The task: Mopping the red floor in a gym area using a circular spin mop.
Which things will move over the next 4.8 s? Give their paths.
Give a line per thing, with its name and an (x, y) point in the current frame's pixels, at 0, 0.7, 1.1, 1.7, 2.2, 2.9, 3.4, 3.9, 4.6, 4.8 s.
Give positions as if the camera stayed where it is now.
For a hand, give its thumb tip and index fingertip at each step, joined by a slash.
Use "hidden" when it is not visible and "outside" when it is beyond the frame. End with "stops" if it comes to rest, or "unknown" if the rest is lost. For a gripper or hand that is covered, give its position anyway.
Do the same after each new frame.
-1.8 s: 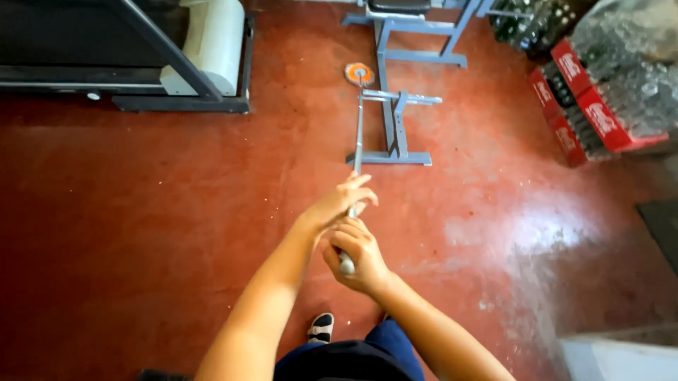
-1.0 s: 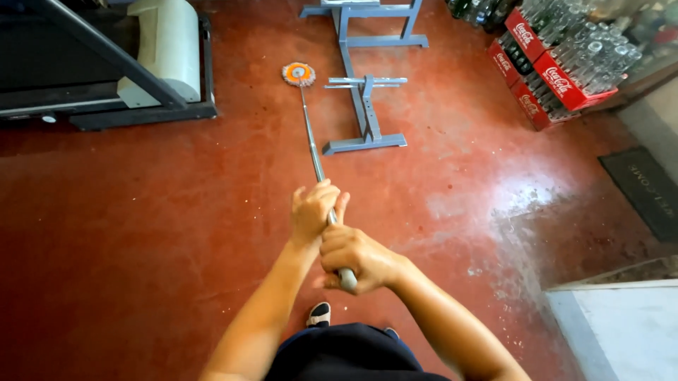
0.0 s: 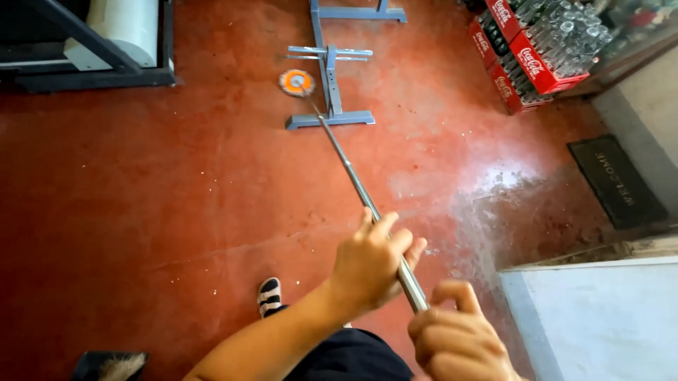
spin mop with orange round head and metal handle: (354, 178) (358, 149) (350, 169) (320, 171) (391, 205) (282, 201) (358, 216) (477, 270) (554, 288) (519, 277)
left hand: (415, 239)/(399, 248) (389, 193)/(377, 190) (386, 195)/(376, 202) (377, 193)/(366, 202) (452, 240)/(429, 251) (332, 232)/(328, 231) (396, 231)/(387, 230) (493, 283)/(487, 286) (574, 331)/(575, 322) (544, 309)/(535, 309)
right hand: (403, 352)/(430, 369) (406, 309)/(410, 310) (506, 347)/(497, 355) (398, 230)/(398, 256) (536, 313)/(513, 337) (407, 281)/(402, 304) (526, 322)/(513, 348) outside outside outside

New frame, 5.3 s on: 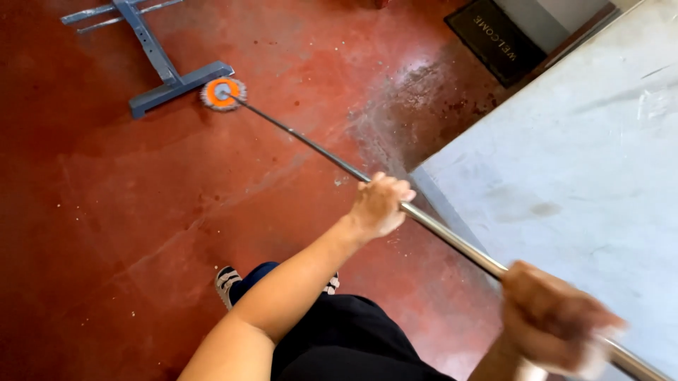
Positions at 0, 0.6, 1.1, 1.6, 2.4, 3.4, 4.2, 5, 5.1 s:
spin mop with orange round head and metal handle: (346, 167) (308, 99) (239, 70) (180, 31) (313, 57) outside outside outside outside
left hand: (390, 205)/(403, 197) (345, 135)/(342, 137) (299, 101)/(291, 114) (235, 100)/(230, 68) (389, 90)/(379, 106) outside outside outside outside
right hand: (567, 311)/(573, 332) (425, 194)/(415, 216) (379, 153)/(381, 167) (267, 129)/(271, 132) (460, 160)/(471, 184) outside outside outside outside

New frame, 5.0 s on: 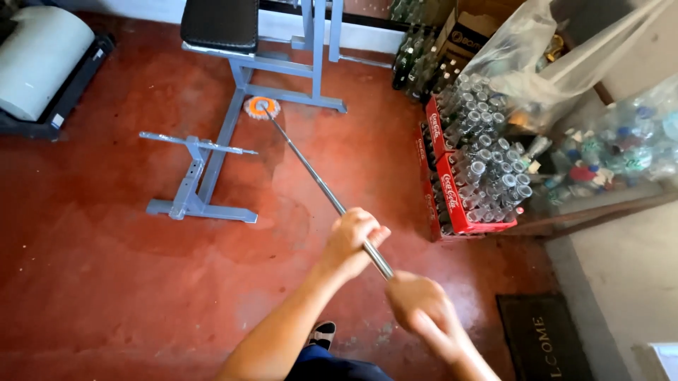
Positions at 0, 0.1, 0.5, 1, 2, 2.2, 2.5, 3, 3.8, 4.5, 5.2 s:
spin mop with orange round head and metal handle: (327, 193) (328, 183) (411, 203) (496, 252) (464, 215) (496, 224) (484, 212) (522, 262) (593, 228) (557, 287) (611, 237)
left hand: (387, 234)/(372, 239) (378, 224)/(368, 228) (458, 236)/(447, 244) (511, 276)/(501, 283) (471, 247)/(459, 252) (508, 257)/(488, 263) (494, 248)/(480, 254) (526, 268)/(513, 289) (578, 250)/(565, 255) (565, 290)/(557, 307) (635, 267)/(618, 279)
right hand: (401, 319)/(410, 329) (392, 287)/(405, 303) (562, 371)/(554, 362) outside (531, 326)/(541, 339) (595, 369)/(612, 378) (589, 336)/(597, 345) outside outside outside outside

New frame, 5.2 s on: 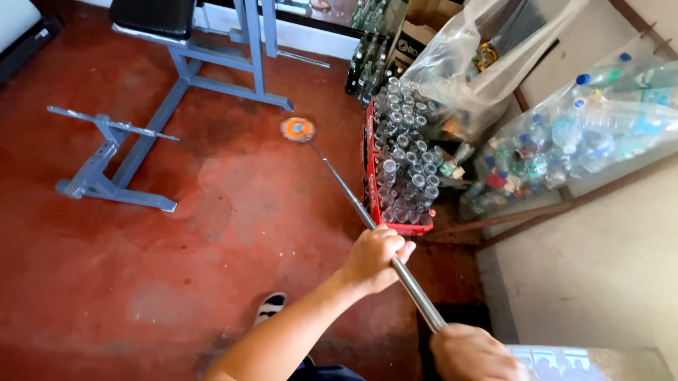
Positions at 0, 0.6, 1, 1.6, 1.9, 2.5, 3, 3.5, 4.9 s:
spin mop with orange round head and metal handle: (360, 210) (295, 111) (289, 79) (297, 82) (301, 80) (288, 76) (295, 82) (276, 58) (264, 63)
left hand: (407, 248)/(394, 260) (300, 191)/(298, 159) (252, 179)/(251, 166) (279, 151)/(279, 129) (303, 162)/(307, 133) (238, 156)/(232, 131) (274, 146)/(271, 120) (286, 157)/(288, 133) (289, 155)/(284, 121)
right hand: (445, 376)/outside (292, 165)/(297, 173) (289, 129)/(294, 131) (300, 133)/(302, 133) (303, 140)/(302, 143) (285, 118)/(285, 121) (285, 131)/(288, 130) (281, 123)/(288, 136) (271, 134)/(283, 150)

